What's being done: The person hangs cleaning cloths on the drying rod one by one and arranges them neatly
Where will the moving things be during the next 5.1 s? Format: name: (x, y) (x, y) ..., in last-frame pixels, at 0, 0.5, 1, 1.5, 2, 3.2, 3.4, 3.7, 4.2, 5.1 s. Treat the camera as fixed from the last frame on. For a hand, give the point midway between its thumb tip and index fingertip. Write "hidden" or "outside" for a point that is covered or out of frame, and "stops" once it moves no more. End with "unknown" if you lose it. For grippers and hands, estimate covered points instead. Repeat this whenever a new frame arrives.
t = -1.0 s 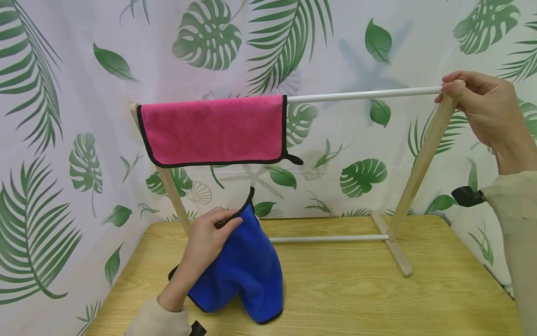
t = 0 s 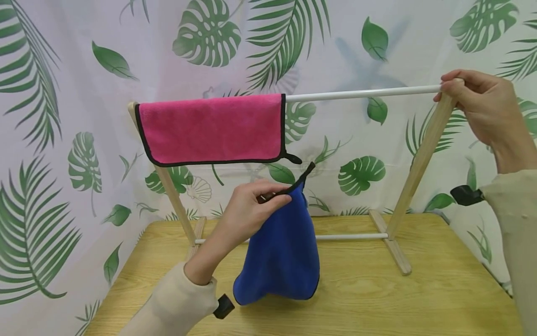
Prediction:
blue cleaning cloth: (282, 247) (303, 233) (318, 198) (324, 166) (325, 149) (328, 145) stops
left hand: (298, 192) (321, 171) (338, 133) (346, 98) (341, 80) (325, 90) stops
right hand: (433, 91) (434, 90) (432, 91) (433, 91) (434, 91) (434, 90) (435, 87) (439, 86) (455, 101) (371, 175)

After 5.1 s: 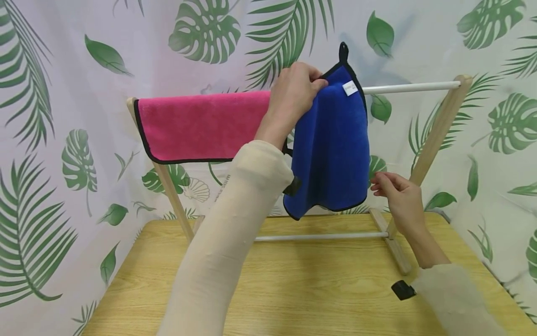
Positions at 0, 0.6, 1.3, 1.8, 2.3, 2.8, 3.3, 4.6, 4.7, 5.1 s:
blue cleaning cloth: (331, 143) (330, 143) (333, 145) (340, 152) (365, 150) (384, 136) (382, 118) (371, 123) stops
left hand: (328, 90) (328, 91) (328, 92) (328, 92) (327, 91) (322, 88) (315, 84) (311, 85) (311, 86) (314, 88)
right hand: (374, 175) (359, 189) (373, 178) (398, 171) (441, 154) (475, 101) (464, 53) (438, 87) stops

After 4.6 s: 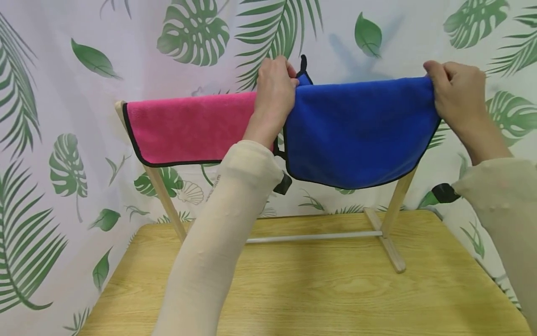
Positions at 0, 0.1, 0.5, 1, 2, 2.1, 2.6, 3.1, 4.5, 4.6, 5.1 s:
left hand: (301, 86) (300, 87) (304, 89) (304, 101) (298, 97) (300, 100) (299, 101) (298, 102) (296, 99) (297, 103) (297, 94)

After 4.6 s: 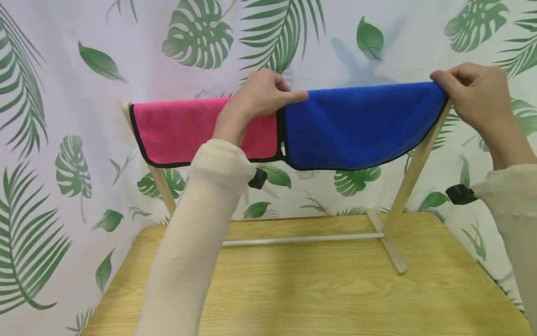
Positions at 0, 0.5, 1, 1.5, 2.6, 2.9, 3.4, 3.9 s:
right hand: (429, 88) (431, 88) (429, 91) (431, 90) (431, 91) (432, 94) (427, 99) unknown

